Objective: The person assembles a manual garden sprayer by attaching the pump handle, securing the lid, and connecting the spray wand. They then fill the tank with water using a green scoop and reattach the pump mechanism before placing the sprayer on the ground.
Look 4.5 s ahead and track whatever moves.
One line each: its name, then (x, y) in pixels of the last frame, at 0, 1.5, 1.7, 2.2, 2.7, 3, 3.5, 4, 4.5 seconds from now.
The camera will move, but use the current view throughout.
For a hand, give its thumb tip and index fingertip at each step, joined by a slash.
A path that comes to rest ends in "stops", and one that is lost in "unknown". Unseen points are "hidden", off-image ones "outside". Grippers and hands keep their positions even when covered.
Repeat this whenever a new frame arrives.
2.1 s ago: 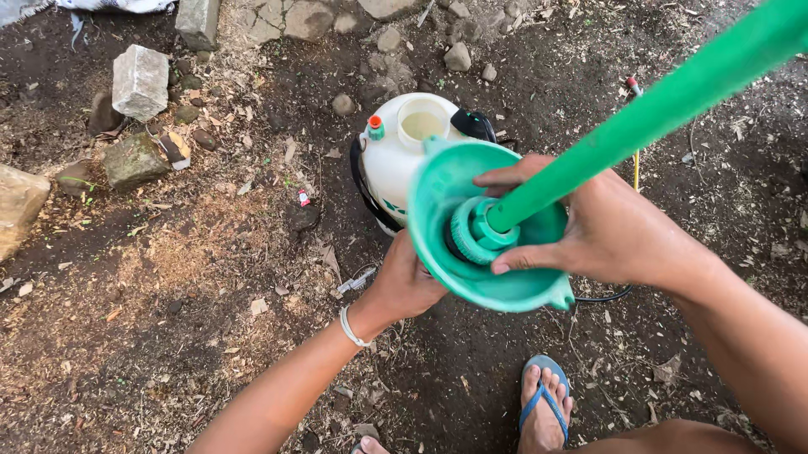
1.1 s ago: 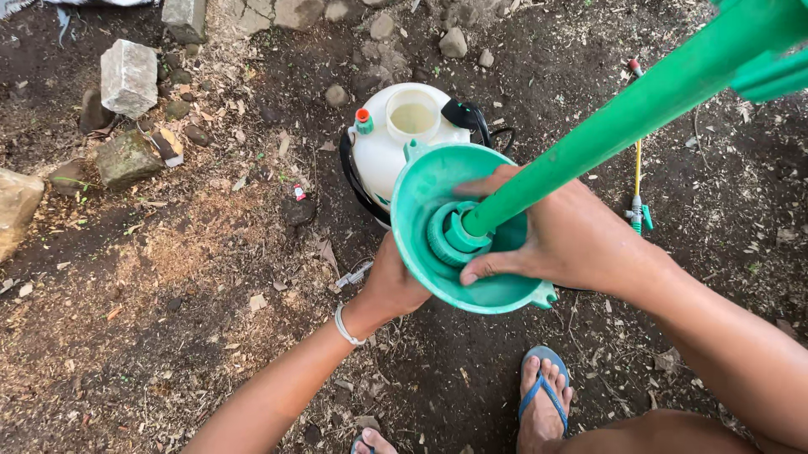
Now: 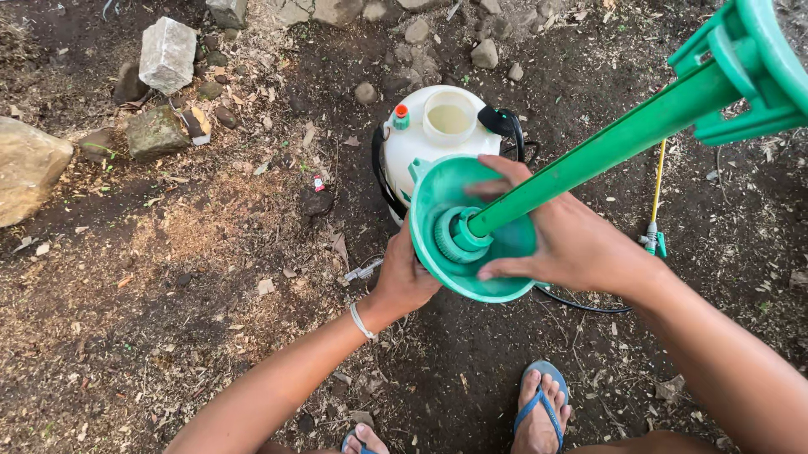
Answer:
green sprayer pump with funnel top: (467, 232) (486, 244) (484, 242) (465, 292) (469, 260) (464, 258) (468, 272) (440, 347) (375, 335)
left hand: (458, 259)/(441, 207) (465, 277)/(451, 206) (464, 283)/(448, 208) (434, 354)/(443, 250) (458, 326)/(450, 225) (447, 320)/(447, 226) (442, 329)/(456, 244) (411, 393)/(420, 310) (353, 377)/(354, 302)
right hand: (475, 278)/(476, 159) (485, 290)/(495, 202) (500, 287)/(502, 171) (757, 123)/(742, 117) (527, 211)/(557, 212) (534, 215)/(557, 218) (559, 234)/(568, 239) (522, 395)/(534, 369) (685, 351)/(699, 325)

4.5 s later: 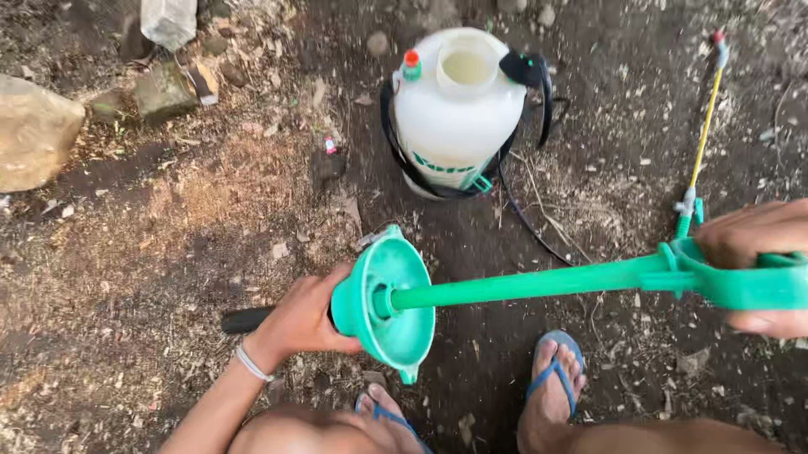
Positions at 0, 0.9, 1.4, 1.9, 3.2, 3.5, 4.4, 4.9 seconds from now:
green sprayer pump with funnel top: (385, 303) (499, 268) (464, 248) (479, 283) (536, 270) stops
white sprayer tank with hose and strap: (457, 107) (457, 107) (457, 107) (457, 107) (457, 107) (457, 107) (426, 88) outside
left hand: (365, 343)/(366, 268) (480, 307)/(472, 235) (460, 296)/(452, 221) (470, 326)/(464, 244) (409, 219)/(397, 219) (395, 193)/(412, 202) (416, 98)/(412, 117) outside
right hand: (729, 330)/(748, 302) (664, 276)/(655, 273) (542, 296)/(538, 258) (492, 322)/(480, 253) (527, 213)/(554, 166) (558, 172)/(565, 180) (514, 104)/(519, 109) outside

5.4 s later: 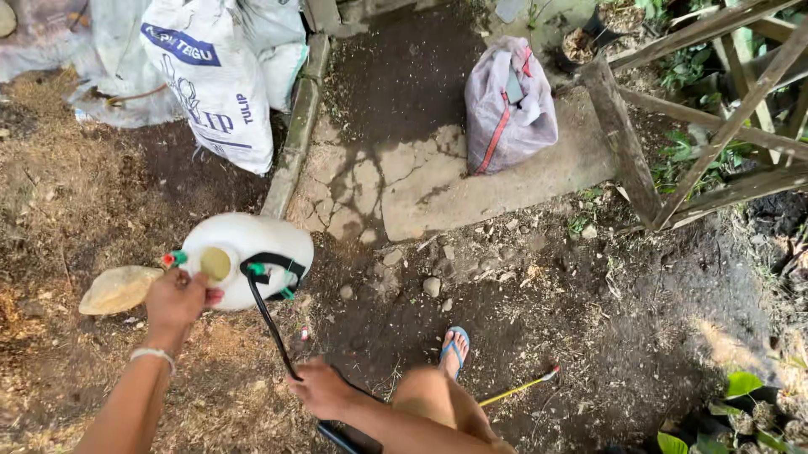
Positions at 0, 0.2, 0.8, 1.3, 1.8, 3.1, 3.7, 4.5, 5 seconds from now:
white sprayer tank with hose and strap: (246, 259) (269, 208) (358, 96) (367, 58) (354, 46) hidden hidden (354, 62) (354, 62)
yellow spray wand with green grip: (505, 395) (503, 386) hidden hidden hidden hidden hidden (358, 3) hidden
left hand: (205, 273)/(205, 279) (232, 211)/(229, 221) (349, 99)/(343, 106) (360, 61)/(350, 63) (338, 36)/(336, 46) outside outside outside (392, 23)/(399, 22)
right hand: (293, 391)/(292, 384) (264, 352)/(267, 333) (344, 138)/(340, 151) (356, 111)/(363, 123) outside/(374, 12) outside outside outside outside

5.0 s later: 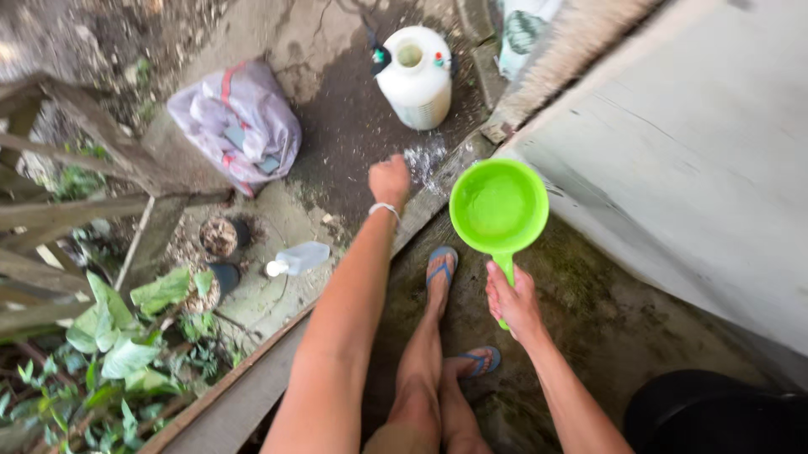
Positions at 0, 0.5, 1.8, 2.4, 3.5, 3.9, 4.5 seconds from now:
lime green water scoop: (499, 207) (479, 135) (503, 84) (518, 68) (512, 52) (506, 46) (477, 55)
left hand: (399, 159)/(399, 175) (373, 148)/(368, 142) (404, 106)/(411, 78) stops
right hand: (492, 267)/(492, 283) (454, 173)/(453, 191) (466, 120)/(472, 131) (469, 109)/(478, 121) (461, 102)/(473, 106) (455, 104)/(469, 105) (451, 112)/(463, 103)

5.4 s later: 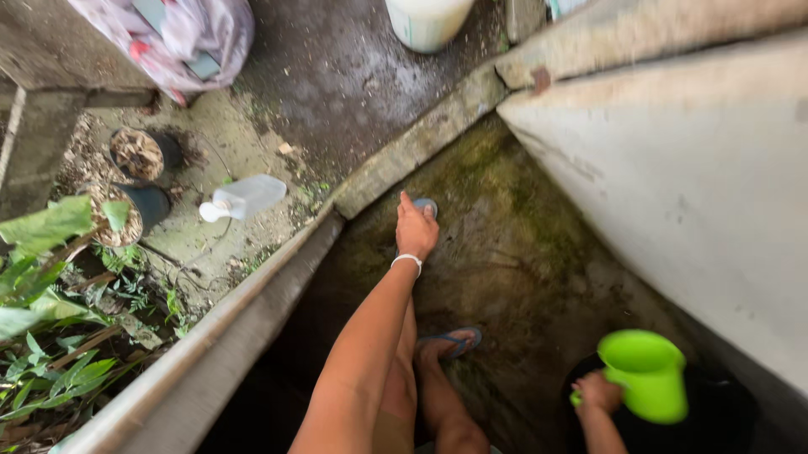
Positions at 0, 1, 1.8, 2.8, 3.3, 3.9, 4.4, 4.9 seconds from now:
lime green water scoop: (645, 373) (662, 433) (488, 121) outside outside outside outside outside
left hand: (429, 216)/(401, 194) (438, 282)/(423, 251) (427, 92)/(426, 80) (382, 75)/(379, 71) (373, 69)/(368, 64) (360, 92)/(349, 87) (355, 110)/(342, 104) (357, 111)/(343, 105)
right hand: (594, 363)/(594, 363) (645, 442)/(629, 444) (473, 205)/(465, 208) (492, 46)/(508, 45) (510, 15)/(531, 15) outside (502, 1)/outside outside

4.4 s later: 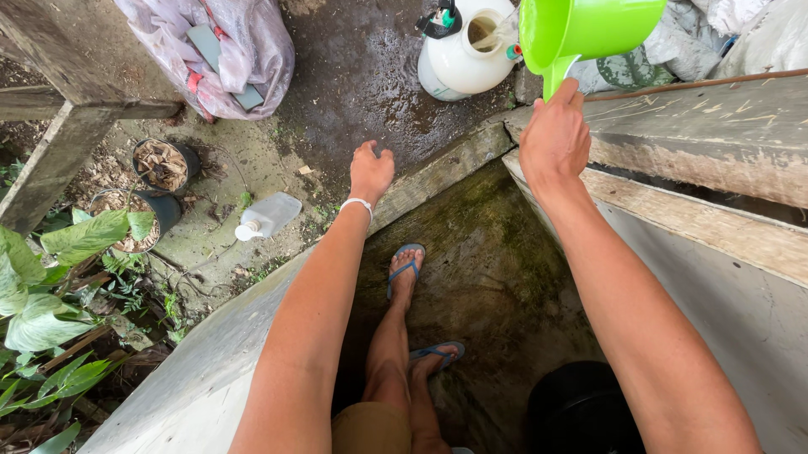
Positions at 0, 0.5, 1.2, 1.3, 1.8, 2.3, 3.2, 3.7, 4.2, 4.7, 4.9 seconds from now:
white sprayer tank with hose and strap: (467, 50) (467, 50) (467, 50) (467, 50) (467, 50) (467, 50) (469, 72) (464, 19) outside outside outside
lime green water scoop: (583, 28) (579, 23) (560, 372) (579, 423) outside hidden hidden hidden hidden hidden hidden
left hand: (385, 151)/(371, 142) (388, 153)/(373, 144) (431, 238)/(417, 226) (439, 258)/(426, 244) (464, 319)/(453, 283) (373, 204)/(353, 196) (459, 63)/(430, 65) (456, 53)/(457, 62) (431, 27)/(436, 33) outside outside
right hand: (538, 102)/(562, 96) (535, 98)/(560, 80) (561, 381)/(551, 378) (583, 422)/(573, 417) outside (544, 322)/(548, 311) (515, 83)/(524, 92) outside (531, 6)/(552, 38) outside outside

